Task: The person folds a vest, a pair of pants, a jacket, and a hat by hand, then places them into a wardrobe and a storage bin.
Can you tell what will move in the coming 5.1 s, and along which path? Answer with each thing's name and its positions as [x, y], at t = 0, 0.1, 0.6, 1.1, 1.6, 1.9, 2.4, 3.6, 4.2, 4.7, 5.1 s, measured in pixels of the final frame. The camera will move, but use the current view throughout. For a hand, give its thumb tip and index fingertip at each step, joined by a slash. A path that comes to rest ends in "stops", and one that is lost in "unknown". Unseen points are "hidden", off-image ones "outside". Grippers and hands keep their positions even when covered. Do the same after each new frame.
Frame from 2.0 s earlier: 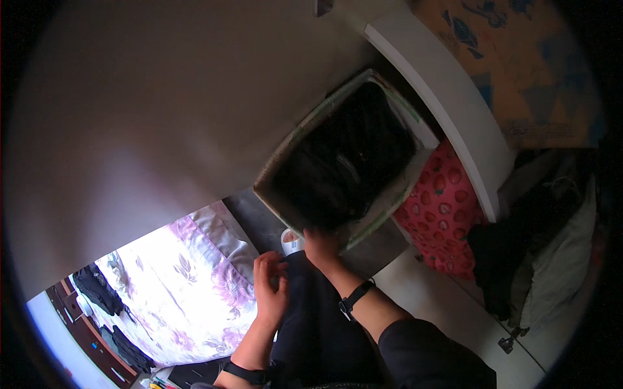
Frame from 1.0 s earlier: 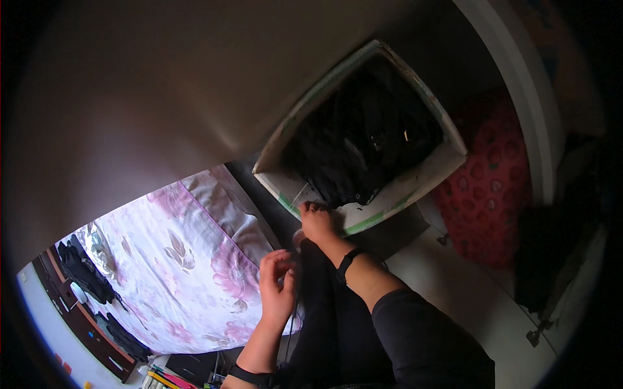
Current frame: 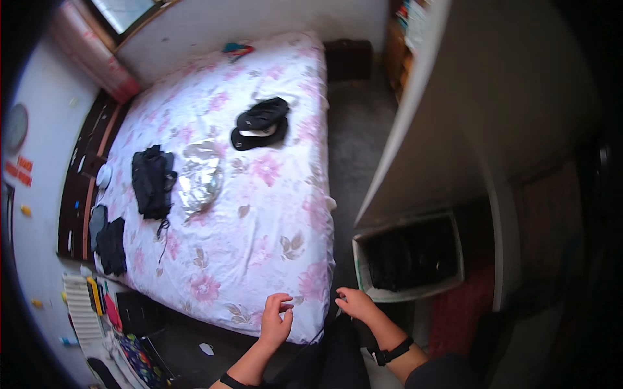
left hand: [288, 310]/[289, 299] [277, 313]/[277, 302] [272, 313]/[274, 305] [294, 348]/[299, 340] [250, 351]/[250, 343] [195, 341]/[191, 334] [141, 322]/[138, 317] [112, 261]/[115, 263] [98, 245]/[106, 246] [96, 241]/[105, 240] [94, 240]/[99, 239]
right hand: [336, 302]/[339, 293] [336, 297]/[338, 289] [351, 317]/[355, 312] [349, 339]/[351, 334] [303, 343]/[305, 339] [262, 328]/[264, 323] [168, 310]/[171, 302] [120, 249]/[129, 241] [119, 250]/[132, 246] [119, 252]/[129, 246] [115, 254]/[126, 247]

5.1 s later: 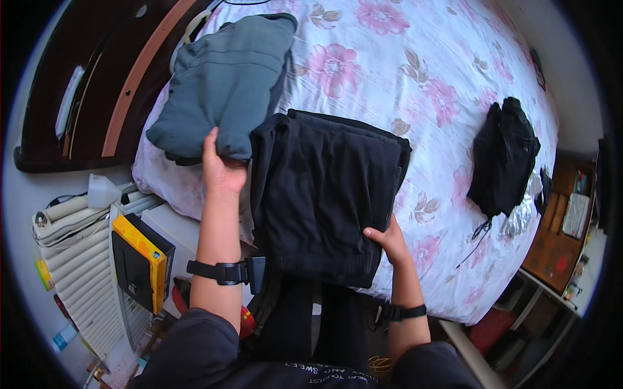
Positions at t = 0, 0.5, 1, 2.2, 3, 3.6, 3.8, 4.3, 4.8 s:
folded black pants: [329, 197] [328, 199] [365, 240] [415, 283] [446, 362] [460, 360] [467, 350] [498, 329] [502, 324]
folded gray-green and dark pants bundle: [224, 89] [213, 62] [289, 108] [421, 266] [494, 323] [526, 318] [532, 306] [503, 290] [503, 290]
left hand: [213, 128]/[226, 123] [164, 123]/[185, 104] [169, 250]/[204, 191] [362, 314]/[365, 290] [472, 353]/[473, 339] [517, 336]/[518, 330] [516, 326]/[518, 317] [476, 317]/[467, 329] [498, 316]/[492, 309]
right hand: [365, 231]/[376, 208] [368, 227]/[369, 203] [402, 273]/[398, 244] [421, 308]/[419, 285] [434, 379]/[435, 366] [450, 378]/[449, 369] [457, 369]/[456, 361] [493, 348]/[489, 338] [501, 337]/[497, 328]

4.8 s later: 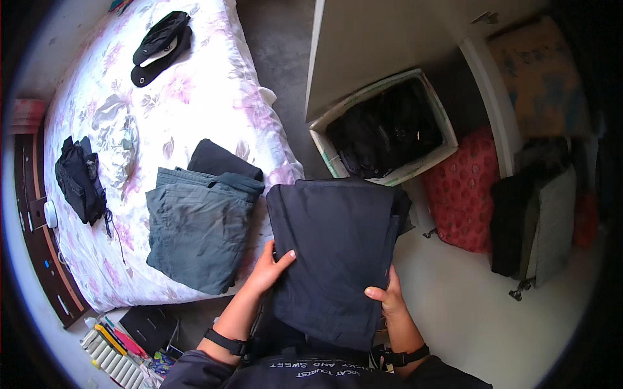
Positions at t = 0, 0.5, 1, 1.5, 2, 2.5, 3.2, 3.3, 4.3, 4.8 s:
white and green cardboard box: [384, 128] [384, 128] [384, 128] [384, 128] [384, 128] [384, 128] [384, 128] [384, 128] [396, 132] [397, 132]
folded black pants: [334, 258] [374, 239] [388, 210] [402, 159] [404, 128] [413, 118] [421, 111] [421, 111] [429, 107] [429, 107]
left hand: [293, 250]/[282, 239] [317, 224]/[338, 235] [308, 207]/[331, 210] [351, 189]/[358, 191] [359, 168]/[368, 170] [384, 145]/[377, 147] [414, 134]/[398, 131] [416, 138]/[401, 132] [381, 167]/[370, 143] [385, 172]/[365, 153]
right hand: [368, 290]/[377, 252] [408, 271]/[412, 236] [421, 242]/[419, 210] [430, 186]/[430, 152] [429, 158]/[429, 125] [411, 160]/[415, 136] [441, 131]/[436, 113] unknown

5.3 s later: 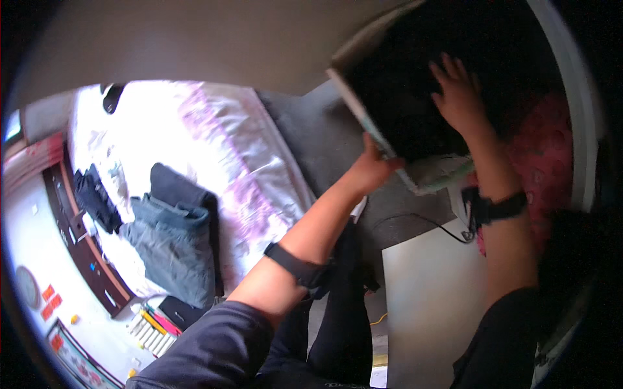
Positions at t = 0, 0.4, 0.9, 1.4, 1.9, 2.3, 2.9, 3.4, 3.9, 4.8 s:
white and green cardboard box: [414, 107] [407, 109] [407, 109] [407, 109] [407, 109] [407, 109] [407, 109] [407, 109] [407, 109] [423, 117]
folded gray-green and dark pants bundle: [173, 243] [173, 243] [173, 243] [190, 236] [223, 250] [376, 200] [419, 95] [427, 102] [432, 99] [491, 46]
left hand: [396, 161]/[372, 131] [331, 200]/[318, 166] [174, 280]/[161, 286] [185, 270]/[197, 266] [181, 269]/[187, 250] [267, 223]/[245, 167] [393, 53]/[359, 13] [405, 73]/[401, 29] [386, 74]/[366, 26] [378, 114]/[367, 87]
right hand: [445, 93]/[435, 63] [402, 183]/[408, 148] [176, 254]/[155, 209] [188, 217]/[203, 170] [280, 294]/[333, 255] [433, 292]/[463, 263] [444, 173]/[457, 171] [432, 145]/[439, 147] [451, 190]/[448, 191] [444, 183]/[435, 174]

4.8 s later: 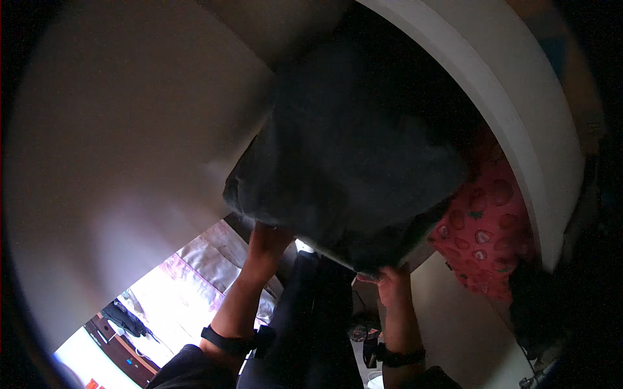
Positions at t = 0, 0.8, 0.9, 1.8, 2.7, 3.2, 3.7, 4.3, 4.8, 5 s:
white and green cardboard box: [341, 209] [373, 152] [373, 151] [381, 124] [375, 119] stops
left hand: [287, 237]/[276, 210] [341, 158]/[325, 133] [339, 174]/[329, 138] [355, 158]/[360, 115] [169, 369]/[161, 355] [195, 368]/[189, 357] [185, 358]/[183, 349] [189, 340]/[188, 332] [197, 340]/[195, 333] [190, 337]/[189, 331]
right hand: [379, 262]/[374, 250] [395, 214]/[394, 204] [388, 217]/[387, 212] [416, 170]/[410, 168] [293, 385]/[290, 367] [165, 360]/[164, 347] [124, 268]/[118, 254] [119, 226]/[98, 217] [115, 218]/[105, 220] [111, 220]/[100, 223]

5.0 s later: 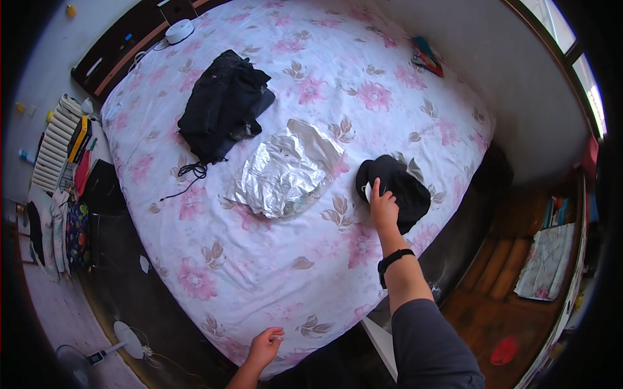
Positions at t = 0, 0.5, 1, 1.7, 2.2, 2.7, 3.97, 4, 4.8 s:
stack of black and white caps: [394, 192] [291, 296] outside outside outside outside hidden hidden hidden
left hand: [281, 338]/[281, 330] [257, 322]/[259, 312] [240, 388]/[242, 368] outside outside outside unknown
right hand: [378, 201]/[378, 179] [300, 306]/[289, 279] outside/[253, 388] outside outside unknown

